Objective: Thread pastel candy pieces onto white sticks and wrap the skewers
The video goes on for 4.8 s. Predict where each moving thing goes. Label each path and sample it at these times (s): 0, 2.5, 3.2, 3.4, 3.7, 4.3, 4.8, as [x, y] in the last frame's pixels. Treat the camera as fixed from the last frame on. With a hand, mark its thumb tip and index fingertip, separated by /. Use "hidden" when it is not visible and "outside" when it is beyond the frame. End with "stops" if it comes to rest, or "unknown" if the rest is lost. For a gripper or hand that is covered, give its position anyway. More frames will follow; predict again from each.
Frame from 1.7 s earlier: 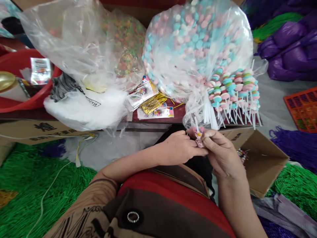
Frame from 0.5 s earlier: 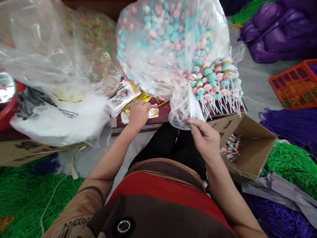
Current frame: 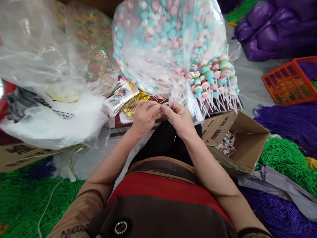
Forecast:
clear printed candy wrapper: [159, 110] [190, 129] [184, 118] [178, 117] [174, 112] [165, 109] [160, 114]
pastel candy skewer: hidden hidden hidden hidden hidden [229, 75] [204, 106]
left hand: [161, 109]/[161, 106] [192, 123]/[182, 133] [182, 119]/[175, 125] [177, 117]/[174, 122] [171, 111]/[170, 116] [161, 108]/[164, 114] [158, 109]/[160, 115]
right hand: [162, 105]/[162, 110] [221, 145]/[218, 146] [192, 115]/[192, 112] [186, 113]/[184, 113] [194, 106]/[188, 102] [223, 83]/[218, 85] [224, 117]/[220, 121]

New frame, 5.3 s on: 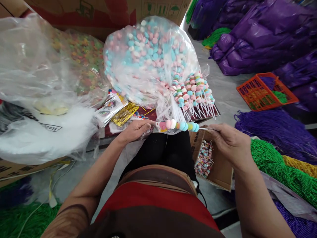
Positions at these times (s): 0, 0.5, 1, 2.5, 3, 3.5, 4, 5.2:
clear printed candy wrapper: [151, 127] [153, 131] [154, 130] [124, 46] [128, 62] [133, 81] [128, 95] [128, 106]
pastel candy skewer: [181, 126] [182, 130] [179, 131] [155, 105] [144, 104] [150, 106] [148, 112] [144, 117]
left hand: [152, 125]/[155, 127] [155, 128]/[157, 130] [155, 127]/[156, 129] [149, 97]/[165, 98] [141, 56]/[150, 65] [152, 97]/[156, 104] [132, 77]/[145, 83] [127, 93]/[142, 86]
right hand: [208, 130]/[204, 130] [208, 129]/[210, 131] [206, 131]/[205, 137] [157, 118]/[156, 121] [154, 125]/[153, 132] [156, 123]/[152, 126] [160, 127]/[160, 130] [158, 131]/[156, 132]

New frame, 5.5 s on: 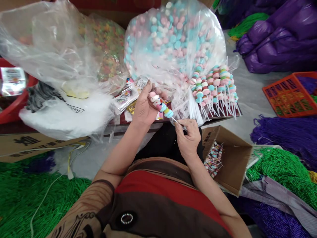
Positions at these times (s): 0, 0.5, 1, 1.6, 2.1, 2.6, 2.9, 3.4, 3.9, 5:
clear printed candy wrapper: [149, 94] [146, 91] [146, 85] [152, 80] [153, 92] [156, 95] [152, 88] [147, 88] [154, 82] [161, 94]
pastel candy skewer: [162, 107] [162, 110] [162, 107] [167, 106] [167, 111] [169, 111] [168, 114] [168, 111] [169, 111] [174, 112]
left hand: [148, 77]/[155, 82] [144, 71]/[152, 85] [152, 70]/[155, 85] [154, 73]/[162, 75] [159, 80]/[165, 86] [167, 86]/[168, 90] [163, 85]/[170, 82] [150, 80]/[165, 84] [158, 85]/[158, 87] [173, 87]/[175, 97]
right hand: [177, 122]/[175, 124] [177, 126]/[171, 130] [170, 124]/[169, 123] [177, 122]/[172, 126] [178, 122]/[172, 127] [177, 126]/[175, 126] [178, 126]/[172, 132] [176, 125]/[172, 127] [178, 125]/[172, 129] [180, 123]/[178, 127]

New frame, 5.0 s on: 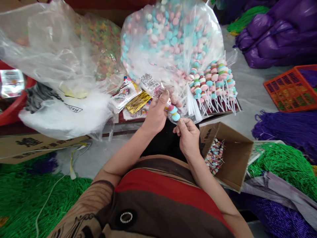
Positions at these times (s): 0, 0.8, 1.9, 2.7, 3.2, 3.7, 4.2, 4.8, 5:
clear printed candy wrapper: [157, 91] [150, 83] [155, 92] [154, 84] [146, 91] [146, 91] [151, 88] [139, 89] [135, 93]
pastel candy skewer: [171, 108] [166, 107] [169, 107] [166, 107] [161, 109] [163, 111] [165, 109] [165, 112] [173, 106]
left hand: [169, 83]/[171, 93] [142, 69]/[152, 65] [160, 88]/[159, 81] [175, 96]/[172, 105] [141, 78]/[149, 81] [156, 84]/[161, 89] [147, 81]/[158, 85] [130, 77]/[134, 80] [142, 83]/[141, 89]
right hand: [178, 120]/[176, 124] [178, 123]/[178, 124] [177, 121]/[178, 127] [175, 120]/[171, 125] [174, 123]/[173, 122] [175, 122]/[172, 129] [174, 122]/[172, 126] [177, 122]/[173, 126] [182, 120]/[177, 124]

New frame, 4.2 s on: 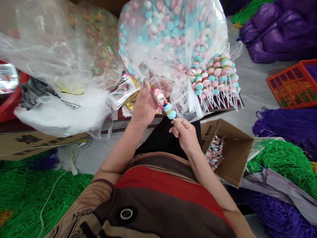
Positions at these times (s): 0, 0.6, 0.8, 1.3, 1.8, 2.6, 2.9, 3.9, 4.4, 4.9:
clear printed candy wrapper: [152, 83] [139, 85] [134, 88] [161, 95] [157, 98] [152, 97] [149, 99] [162, 102] [156, 99] [159, 97]
pastel candy skewer: [165, 105] [166, 108] [174, 102] [167, 109] [168, 110] [166, 107] [175, 100] [189, 89] [188, 100] [183, 108]
left hand: [147, 75]/[159, 79] [129, 71]/[134, 74] [141, 77]/[140, 85] [168, 91]/[165, 98] [165, 95]/[164, 103] [148, 84]/[155, 91] [147, 81]/[153, 91] [161, 93]/[159, 96] [149, 89]/[149, 97] [154, 87]/[151, 98]
right hand: [175, 119]/[173, 123] [178, 119]/[174, 123] [183, 117]/[178, 121] [172, 121]/[172, 126] [169, 116]/[171, 125] [169, 118]/[168, 122] [173, 114]/[172, 113] [177, 107]/[175, 112] [190, 117]/[184, 121] [196, 123]/[191, 121]

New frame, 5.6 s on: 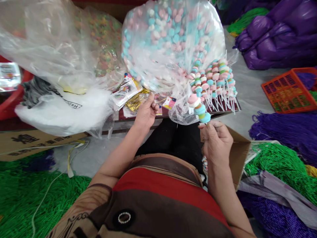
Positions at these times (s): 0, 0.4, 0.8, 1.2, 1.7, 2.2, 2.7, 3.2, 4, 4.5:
clear printed candy wrapper: [159, 100] [167, 108] [171, 111] [168, 110] [168, 109] [172, 114] [160, 100] [166, 104] [166, 107] [169, 102]
pastel candy skewer: [199, 109] [193, 92] [188, 94] [188, 95] [188, 99] [181, 97] [191, 120] [194, 119] [188, 124] [183, 122]
left hand: [152, 85]/[151, 102] [160, 89]/[156, 106] [173, 96]/[165, 111] [181, 107]/[172, 110] [171, 98]/[163, 111] [177, 106]/[167, 116] [160, 89]/[157, 106] [170, 95]/[162, 109] [170, 98]/[162, 110] [176, 92]/[175, 98]
right hand: [207, 123]/[205, 125] [185, 114]/[185, 112] [179, 115]/[179, 112] [185, 111]/[184, 123] [191, 117]/[184, 121] [181, 114]/[178, 111] [204, 133]/[198, 137] [209, 134]/[203, 136] [202, 137]/[194, 142] [193, 134]/[186, 137]

